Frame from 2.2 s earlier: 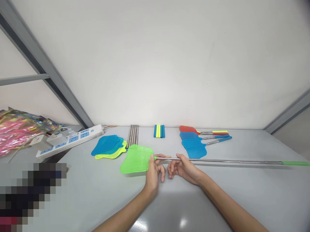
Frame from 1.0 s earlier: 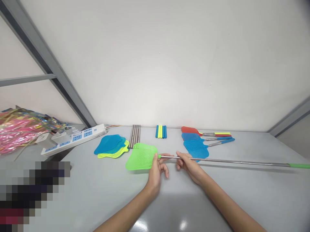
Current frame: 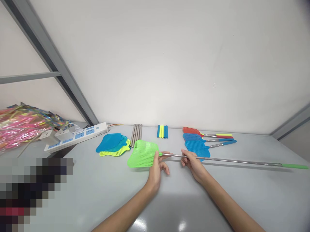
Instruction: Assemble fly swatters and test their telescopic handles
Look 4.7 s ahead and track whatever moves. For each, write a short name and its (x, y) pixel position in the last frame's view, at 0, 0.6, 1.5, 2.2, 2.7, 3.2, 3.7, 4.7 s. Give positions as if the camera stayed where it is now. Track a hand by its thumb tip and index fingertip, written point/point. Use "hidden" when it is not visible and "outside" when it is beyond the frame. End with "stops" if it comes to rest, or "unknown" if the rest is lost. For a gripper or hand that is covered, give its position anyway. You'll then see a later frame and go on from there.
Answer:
green fly swatter with telescopic handle: (209, 159) (210, 159) (211, 159) (211, 159) (211, 159) (211, 159) (211, 159) (216, 160)
left hand: (159, 152)/(169, 154) (159, 152)/(169, 153) (159, 152)/(167, 154) (160, 151)/(167, 158) (159, 151)/(168, 159) (159, 151)/(167, 159) (160, 151)/(168, 159) (162, 152)/(169, 163)

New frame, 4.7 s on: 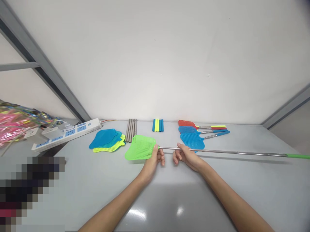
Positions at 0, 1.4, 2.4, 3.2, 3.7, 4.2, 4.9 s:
green fly swatter with telescopic handle: (208, 151) (200, 151) (193, 144) (197, 147) (198, 148) (194, 149) (191, 146)
left hand: (157, 146)/(163, 156) (156, 146)/(161, 155) (146, 143)/(150, 150) (150, 142)/(150, 151) (149, 140)/(149, 150) (150, 141)/(150, 153) (157, 148)/(162, 162)
right hand: (178, 144)/(181, 159) (177, 143)/(182, 153) (184, 140)/(190, 151) (184, 140)/(191, 154) (183, 141)/(189, 155) stops

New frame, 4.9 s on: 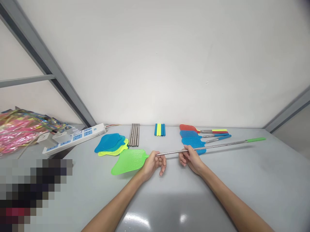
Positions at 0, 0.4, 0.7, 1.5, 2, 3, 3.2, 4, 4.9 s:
green fly swatter with telescopic handle: (192, 150) (192, 152) (192, 153) (190, 155) (190, 154) (190, 152) (191, 155) (186, 151) (186, 150)
left hand: (160, 152)/(165, 165) (160, 153)/(165, 167) (161, 154)/(166, 168) (162, 155)/(164, 168) (162, 153)/(157, 165) (164, 154)/(159, 166) (165, 154)/(161, 166) (160, 151)/(157, 162) (159, 150)/(154, 162)
right hand: (185, 147)/(190, 158) (182, 148)/(187, 161) (182, 149)/(187, 162) (178, 150)/(179, 165) (178, 150)/(182, 162) (178, 150)/(185, 162) (179, 151)/(185, 161) (187, 145)/(191, 154) (186, 145)/(193, 155)

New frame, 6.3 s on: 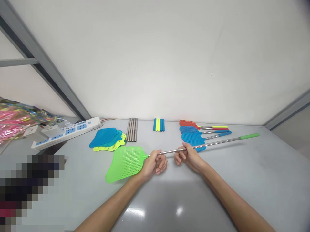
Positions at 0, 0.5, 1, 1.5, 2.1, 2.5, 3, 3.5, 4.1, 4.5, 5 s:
green fly swatter with telescopic handle: (189, 148) (189, 150) (189, 152) (190, 154) (189, 155) (190, 156) (190, 152) (195, 150) (206, 150) stops
left hand: (162, 152)/(159, 167) (162, 153)/(160, 169) (163, 153)/(161, 171) (165, 154)/(163, 173) (166, 156)/(165, 176) (168, 156)/(166, 176) (166, 150)/(168, 169) (163, 147)/(168, 160) (171, 159)/(174, 161) (155, 144)/(154, 133) (149, 141)/(141, 132)
right hand: (183, 143)/(186, 159) (181, 145)/(183, 162) (179, 147)/(181, 164) (177, 148)/(177, 166) (175, 150)/(174, 169) (174, 151)/(174, 169) (174, 148)/(178, 162) (180, 142)/(184, 153) (181, 142)/(182, 149) stops

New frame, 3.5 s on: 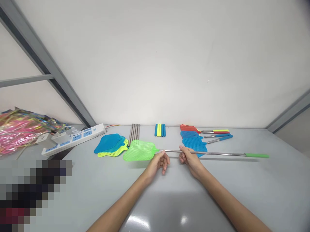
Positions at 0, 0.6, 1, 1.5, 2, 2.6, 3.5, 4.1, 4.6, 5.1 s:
green fly swatter with telescopic handle: (195, 153) (206, 152) (204, 152) (205, 152) (204, 151) (200, 147) (200, 147) (198, 149) (199, 151) (199, 151)
left hand: (164, 150)/(170, 163) (172, 162)/(175, 164) (157, 147)/(155, 137) (150, 144)/(143, 136) (146, 144)/(144, 139) (159, 152)/(157, 160) (172, 161)/(170, 166) (171, 160)/(171, 165) (171, 163)/(170, 170) (172, 166)/(170, 175)
right hand: (180, 145)/(184, 156) (182, 145)/(183, 152) (182, 146)/(184, 153) (182, 146)/(184, 153) (182, 146)/(185, 154) (184, 145)/(182, 152) (182, 146)/(181, 153) (196, 140)/(199, 146) (201, 139)/(205, 150) (201, 141)/(201, 152)

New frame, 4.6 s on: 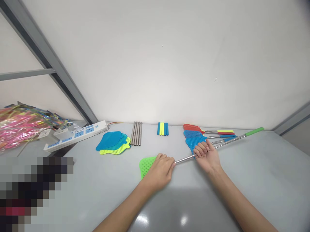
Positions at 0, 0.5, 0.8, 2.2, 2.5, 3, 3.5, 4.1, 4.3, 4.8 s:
green fly swatter with telescopic handle: (204, 152) (204, 152) (204, 153) (205, 153) (206, 151) (217, 146) (214, 149) (214, 146) (213, 146) (209, 145)
left hand: (175, 164)/(173, 171) (176, 166)/(174, 176) (175, 167)/(173, 177) (177, 167)/(176, 178) (181, 167)/(184, 169) (166, 150)/(161, 143) (170, 156)/(171, 155) (170, 156)/(172, 156) (169, 152)/(171, 151) (160, 145)/(164, 143)
right hand: (206, 139)/(210, 151) (205, 142)/(206, 153) (202, 144)/(203, 155) (199, 144)/(200, 157) (203, 141)/(204, 153) (214, 137)/(218, 148) (210, 140)/(213, 152) (210, 138)/(212, 149) (210, 137)/(213, 147) (206, 137)/(210, 145)

